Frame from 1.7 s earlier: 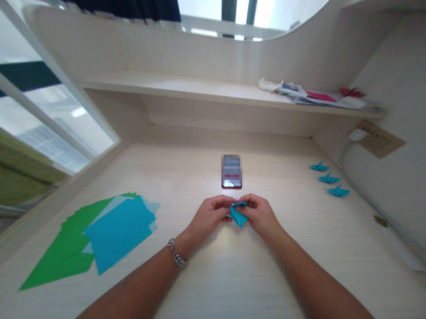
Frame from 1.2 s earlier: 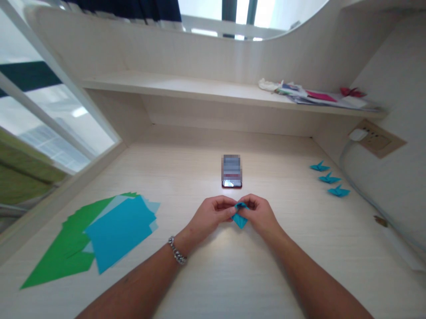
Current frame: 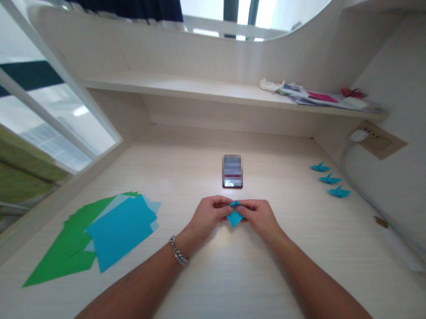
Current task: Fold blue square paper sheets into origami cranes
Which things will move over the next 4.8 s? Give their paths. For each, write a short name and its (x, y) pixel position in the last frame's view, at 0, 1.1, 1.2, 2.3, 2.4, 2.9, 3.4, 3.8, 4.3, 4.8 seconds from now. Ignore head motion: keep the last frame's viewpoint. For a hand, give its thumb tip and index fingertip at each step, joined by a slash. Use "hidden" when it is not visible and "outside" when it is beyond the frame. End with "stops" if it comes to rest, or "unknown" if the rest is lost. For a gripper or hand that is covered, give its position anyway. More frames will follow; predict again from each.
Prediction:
left hand: (236, 209)/(235, 204) (239, 210)/(239, 212) (239, 211)/(239, 214) (240, 215)/(239, 215) (240, 215)/(239, 216) (240, 214)/(239, 215) (239, 216)/(239, 216) (239, 213)/(239, 215) (238, 208)/(233, 202) (240, 211)/(231, 203)

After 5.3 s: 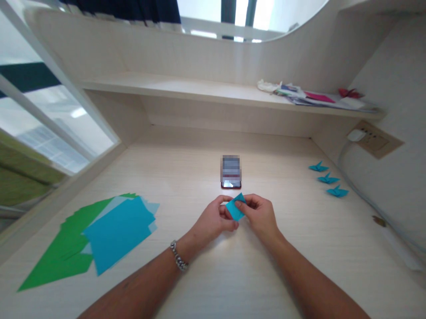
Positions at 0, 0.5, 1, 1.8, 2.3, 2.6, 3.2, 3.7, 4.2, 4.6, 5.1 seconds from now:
left hand: (241, 227)/(237, 203) (235, 210)/(232, 200) (234, 210)/(232, 206) (234, 209)/(232, 204) (238, 214)/(233, 202) (240, 222)/(235, 206) (238, 214)/(232, 200) (237, 221)/(235, 208) (241, 218)/(239, 214) (239, 216)/(235, 224) (230, 199)/(229, 198)
right hand: (237, 203)/(237, 201) (236, 207)/(235, 201) (236, 212)/(235, 205) (235, 213)/(235, 208) (237, 206)/(242, 201) (234, 209)/(243, 202) (237, 202)/(240, 210) (240, 201)/(242, 208) (243, 198)/(245, 207) (239, 203)/(239, 205) (239, 204)/(238, 202)

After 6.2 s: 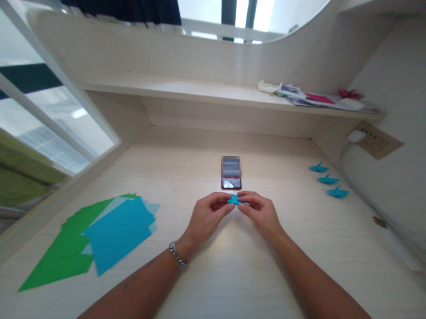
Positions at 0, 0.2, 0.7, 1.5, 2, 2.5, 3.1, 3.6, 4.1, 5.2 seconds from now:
folded blue origami paper: (234, 200) (234, 202) (232, 203) (230, 210) (231, 214) (231, 215) (232, 212) (232, 211) (231, 211) (227, 210)
right hand: (240, 207)/(239, 202) (241, 203)/(239, 203) (242, 202)/(237, 201) (240, 202)/(234, 198) (239, 205)/(239, 207) (238, 206)/(237, 207) (240, 204)/(238, 205) (237, 211)/(233, 204) (241, 214)/(232, 202) (235, 204)/(231, 197)

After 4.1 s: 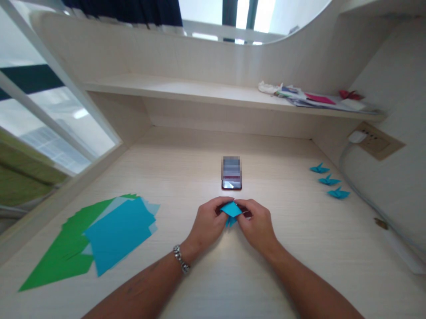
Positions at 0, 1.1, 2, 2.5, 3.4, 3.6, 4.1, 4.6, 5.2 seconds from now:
folded blue origami paper: (232, 212) (228, 210) (228, 210) (232, 209) (232, 209) (232, 212) (230, 212) (232, 214) (233, 220)
left hand: (229, 211)/(236, 200) (230, 208)/(234, 197) (234, 208)/(236, 198) (238, 213)/(239, 198) (240, 220)/(241, 199) (237, 209)/(240, 199) (233, 206)/(238, 203) (237, 211)/(238, 218) (236, 220)/(236, 226)
right hand: (242, 215)/(233, 203) (236, 204)/(232, 197) (234, 209)/(232, 201) (239, 205)/(235, 199) (239, 204)/(235, 200) (238, 206)/(234, 203) (237, 207)/(234, 205) stops

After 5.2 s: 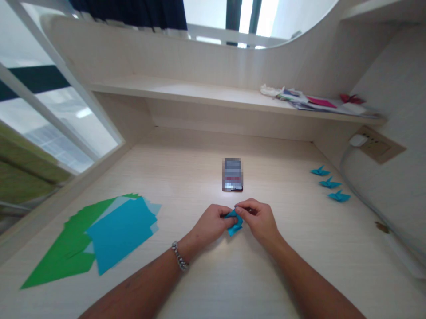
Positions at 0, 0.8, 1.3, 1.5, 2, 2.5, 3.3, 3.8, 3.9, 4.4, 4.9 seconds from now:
folded blue origami paper: (234, 222) (230, 209) (231, 211) (232, 214) (237, 212) (240, 211) (241, 212) (235, 209) (234, 209) (235, 209) (236, 213)
left hand: (237, 221)/(237, 227) (230, 209)/(235, 200) (232, 208)/(235, 200) (233, 211)/(236, 201) (235, 210)/(237, 200) (235, 205)/(240, 203) (240, 211)/(244, 205) (236, 204)/(238, 206) (236, 204)/(237, 207) (236, 203)/(237, 208) (239, 207)/(237, 213)

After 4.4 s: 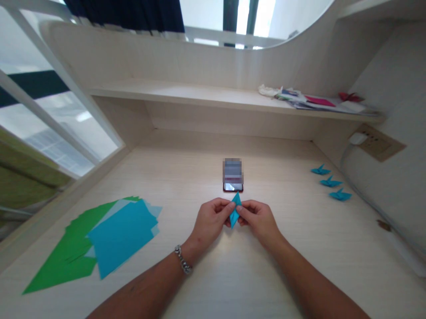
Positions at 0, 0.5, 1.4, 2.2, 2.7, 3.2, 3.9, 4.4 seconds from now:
folded blue origami paper: (235, 210) (236, 214) (239, 224) (236, 210) (239, 207) stops
left hand: (236, 204)/(237, 209) (239, 208)/(238, 214) (244, 218)/(243, 223) (236, 205)/(237, 206) (238, 209)/(238, 200) (240, 212)/(237, 200) (243, 224)/(240, 207) (245, 230)/(243, 207)
right hand: (237, 208)/(235, 208) (240, 207)/(238, 207) (242, 203)/(243, 210) (234, 213)/(236, 208) (238, 208)/(239, 205) (238, 208)/(241, 204) stops

